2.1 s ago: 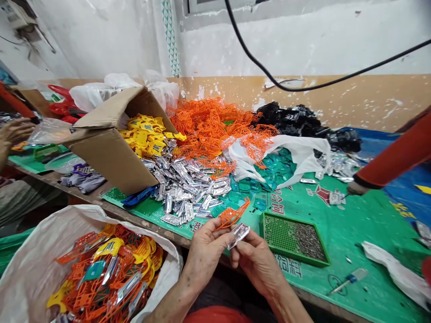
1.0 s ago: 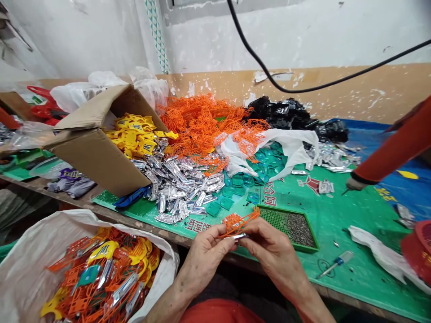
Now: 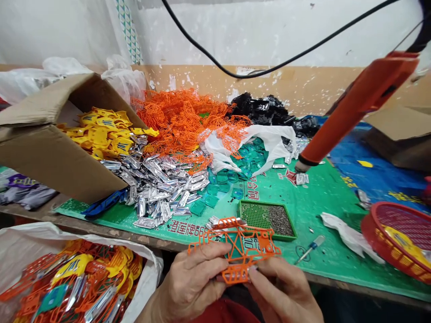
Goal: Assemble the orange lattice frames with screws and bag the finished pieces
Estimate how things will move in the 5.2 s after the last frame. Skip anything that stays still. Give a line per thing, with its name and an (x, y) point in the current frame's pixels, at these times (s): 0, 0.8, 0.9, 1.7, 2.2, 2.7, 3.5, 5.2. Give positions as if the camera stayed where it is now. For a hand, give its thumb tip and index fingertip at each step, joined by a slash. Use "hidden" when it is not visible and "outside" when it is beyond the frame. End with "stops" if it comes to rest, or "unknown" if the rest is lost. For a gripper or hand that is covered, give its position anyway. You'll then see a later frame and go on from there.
orange lattice frame: (236, 248) (233, 244) (233, 243) (234, 248) (238, 252) (237, 256) (238, 251) (228, 252)
silver side panel: (232, 280) (228, 272) (228, 271) (230, 275) (234, 280) (233, 287) (234, 278) (225, 247)
left hand: (229, 277)/(236, 269) (225, 272)/(231, 264) (226, 272)/(232, 264) (230, 277)/(235, 268) (233, 283)/(234, 272) (234, 289)/(233, 279) (220, 274)/(230, 276) (226, 257)/(224, 274)
right hand: (253, 276)/(251, 270) (249, 271)/(245, 263) (249, 270)/(246, 262) (243, 270)/(243, 266) (249, 275)/(247, 272) (246, 283)/(243, 273) (252, 277)/(243, 269) (363, 127)/(365, 111)

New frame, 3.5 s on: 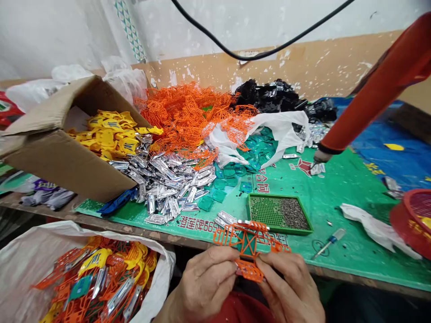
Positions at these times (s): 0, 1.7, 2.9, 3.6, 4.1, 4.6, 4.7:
orange lattice frame: (249, 246) (237, 247) (244, 249) (246, 252) (246, 249) (244, 253) (243, 253)
silver side panel: (245, 274) (234, 242) (242, 242) (243, 246) (243, 242) stops
orange electric screwdriver: (374, 90) (374, 90) (318, 144) (311, 146) (330, 139) (368, 172) (365, 173)
left hand: (230, 270)/(241, 272) (235, 253)/(235, 269) (248, 249)/(255, 261) (246, 256)/(251, 262) (247, 252)/(248, 257) (250, 253)/(254, 257) (250, 253)/(251, 259)
right hand: (264, 273)/(255, 265) (396, 100)/(400, 80) (276, 163)/(288, 143) (272, 165)/(279, 155) (283, 160)/(290, 149) (302, 200)/(319, 175) (295, 200)/(311, 169)

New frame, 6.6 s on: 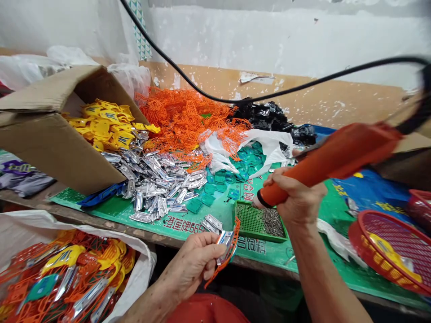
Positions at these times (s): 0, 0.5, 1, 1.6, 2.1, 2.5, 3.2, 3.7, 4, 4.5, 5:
orange lattice frame: (228, 252) (231, 256) (232, 253) (236, 250) (234, 249) (234, 247) (234, 247) (231, 250) stops
silver side panel: (224, 243) (222, 242) (225, 245) (232, 239) (229, 238) (230, 236) stops
orange electric screwdriver: (327, 161) (294, 167) (291, 167) (340, 156) (292, 167) (291, 168) (323, 156) (319, 183) stops
left hand: (232, 247)/(226, 254) (232, 241)/(225, 246) (237, 243)/(229, 247) (242, 236)/(236, 247) (239, 232)/(233, 243) (238, 231)/(233, 240) (239, 235)/(235, 242) (238, 238)/(235, 244) (237, 238)/(236, 244) (235, 240)/(236, 244) (243, 236)/(235, 243)
right hand: (275, 176)/(287, 171) (260, 176)/(266, 179) (257, 178)/(262, 176) (282, 172)/(293, 155) (258, 178)/(263, 176) (256, 178)/(260, 178) (274, 174)/(281, 157) (258, 209)/(268, 173) (256, 210)/(266, 165) (252, 203)/(259, 169) (245, 220)/(254, 173)

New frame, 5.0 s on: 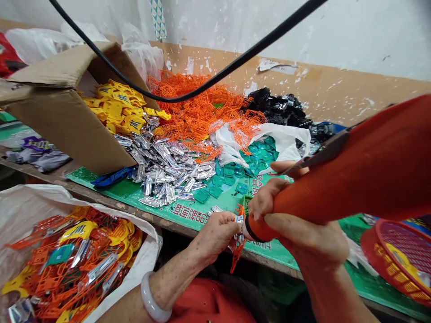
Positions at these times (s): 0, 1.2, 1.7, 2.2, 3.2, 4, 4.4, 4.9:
orange lattice frame: (238, 242) (224, 231) (195, 209) (188, 185) (211, 228) (230, 257) (224, 243) (216, 228)
silver side panel: (239, 226) (217, 227) (185, 199) (192, 195) (197, 234) hidden hidden hidden
orange electric screwdriver: (347, 179) hidden (376, 130) stops
yellow plastic hood: hidden hidden hidden hidden (229, 204) (234, 227) (231, 222) (260, 245)
left hand: (251, 229)/(242, 236) (228, 219)/(224, 223) (191, 191)/(197, 196) (166, 179)/(183, 181) (213, 198)/(222, 195) (231, 222)/(237, 232) (226, 241)/(233, 241) (226, 255)/(253, 235)

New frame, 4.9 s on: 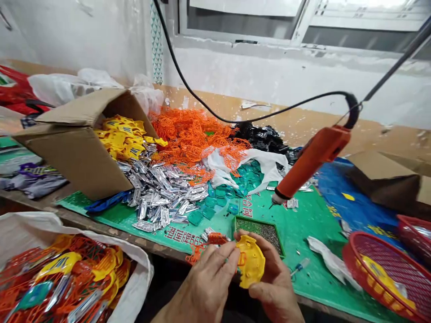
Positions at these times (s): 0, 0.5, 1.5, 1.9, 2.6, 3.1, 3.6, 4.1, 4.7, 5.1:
orange lattice frame: (210, 247) (210, 248) (209, 251) (205, 252) (208, 287) (212, 320) (211, 307) (210, 309) outside (228, 321)
silver side panel: hidden hidden hidden hidden hidden (197, 307) (196, 296) (196, 294) (210, 322) (212, 311)
yellow plastic hood: (250, 261) (247, 262) (243, 261) (245, 271) (244, 289) (235, 278) (231, 271) (230, 267) (236, 272) (239, 268)
left hand: (220, 275)/(243, 250) (228, 278)/(244, 250) (229, 286)/(242, 252) (231, 296)/(243, 262) (231, 295)/(246, 306) (222, 308)/(240, 290) (222, 289)/(231, 283) (231, 268)/(228, 280) (239, 281)/(241, 279) (243, 279)/(244, 278)
right hand: (255, 293)/(248, 236) (242, 297)/(246, 239) (227, 291)/(242, 239) (230, 308)/(247, 249) (247, 302)/(250, 294) (235, 268)/(239, 274) (228, 262)/(235, 269) (225, 259)/(235, 269) (242, 284)/(237, 259) (246, 279)/(240, 259)

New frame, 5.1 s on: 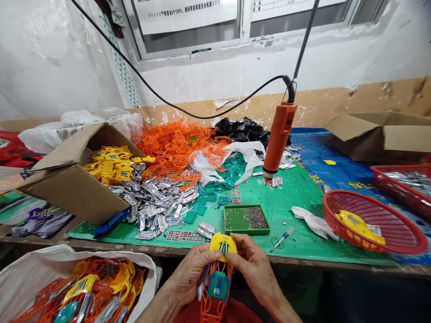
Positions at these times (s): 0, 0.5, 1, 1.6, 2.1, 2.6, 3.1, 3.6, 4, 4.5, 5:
orange lattice frame: (216, 288) (214, 264) (215, 252) (212, 240) (211, 245) (213, 245) (214, 247) stops
silver side panel: (202, 284) (201, 261) (203, 250) (201, 238) (200, 243) (202, 244) (203, 246) (202, 245) (202, 247) stops
orange electric screwdriver: (279, 137) (279, 137) (279, 137) (268, 132) (236, 151) (238, 157) (237, 158) (236, 159) (226, 146) (215, 153) (214, 153)
yellow plastic hood: (223, 246) (221, 231) (220, 224) (215, 215) (215, 218) (218, 219) stops
left hand: (225, 253)/(230, 254) (221, 234)/(227, 237) (222, 224)/(225, 231) (218, 214)/(218, 222) (217, 217)/(219, 225) (220, 218)/(222, 224) stops
right hand: (226, 252)/(225, 240) (223, 234)/(221, 227) (243, 218)/(244, 204) (271, 146)/(280, 139) (234, 172)/(239, 168) (235, 177)/(238, 176) (234, 178)/(238, 175) (233, 179)/(237, 177) (239, 172)/(243, 164) (229, 184)/(235, 166) (225, 185)/(232, 164)

